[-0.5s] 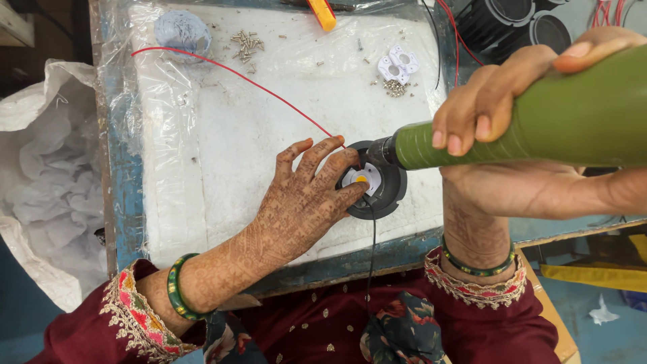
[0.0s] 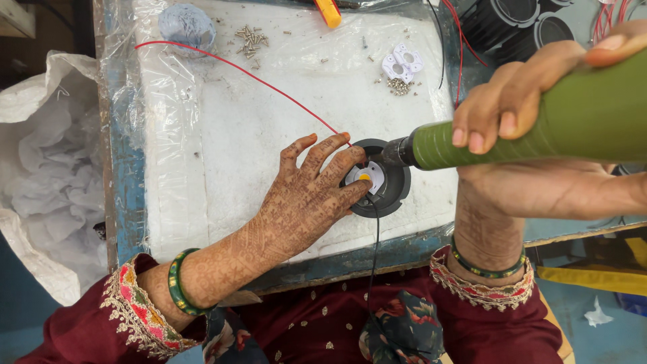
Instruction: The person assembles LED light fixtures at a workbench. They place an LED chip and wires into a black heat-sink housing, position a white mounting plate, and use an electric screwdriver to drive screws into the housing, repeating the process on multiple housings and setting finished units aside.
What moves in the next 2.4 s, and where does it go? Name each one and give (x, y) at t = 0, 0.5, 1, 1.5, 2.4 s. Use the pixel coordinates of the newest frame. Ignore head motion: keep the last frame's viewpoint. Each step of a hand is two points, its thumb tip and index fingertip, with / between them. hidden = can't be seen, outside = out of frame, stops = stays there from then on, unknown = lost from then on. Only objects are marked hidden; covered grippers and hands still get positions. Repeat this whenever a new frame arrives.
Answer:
green electric screwdriver: (536, 123) (547, 140) (548, 141) (547, 144) (536, 137)
left hand: (342, 211)/(361, 188) (349, 214)/(363, 191) (345, 217)/(370, 176) (346, 224)/(373, 177) (348, 220)/(365, 177)
right hand: outside/(567, 70) outside/(620, 78) outside/(600, 91) outside/(600, 90) outside/(584, 86)

